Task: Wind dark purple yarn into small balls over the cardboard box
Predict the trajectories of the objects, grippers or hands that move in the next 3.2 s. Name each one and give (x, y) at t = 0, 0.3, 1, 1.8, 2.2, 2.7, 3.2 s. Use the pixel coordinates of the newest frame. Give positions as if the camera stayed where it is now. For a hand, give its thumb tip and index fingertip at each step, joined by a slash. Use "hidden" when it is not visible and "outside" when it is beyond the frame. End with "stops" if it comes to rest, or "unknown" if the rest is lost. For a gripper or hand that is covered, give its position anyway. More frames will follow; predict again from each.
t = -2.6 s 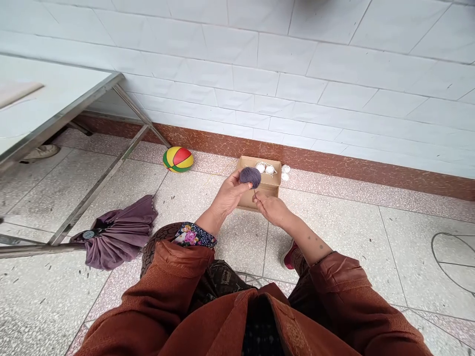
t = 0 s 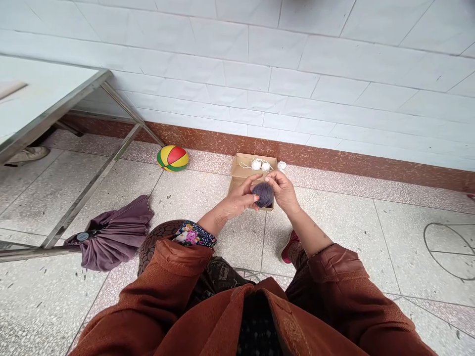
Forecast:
dark purple yarn ball: (263, 195) (244, 174) (262, 197) (252, 186) (257, 190) (245, 180) (259, 194)
left hand: (260, 197)/(264, 176) (245, 179)/(247, 167) (262, 204)/(266, 181) (257, 194)/(255, 180) (260, 200)/(261, 177) (252, 185)/(248, 173) (259, 199)/(266, 178)
right hand: (264, 177)/(266, 183) (255, 193)/(253, 194) (269, 174)/(269, 181) (265, 184)/(263, 189) (262, 179)/(265, 186) (251, 201)/(253, 206) (264, 177)/(268, 185)

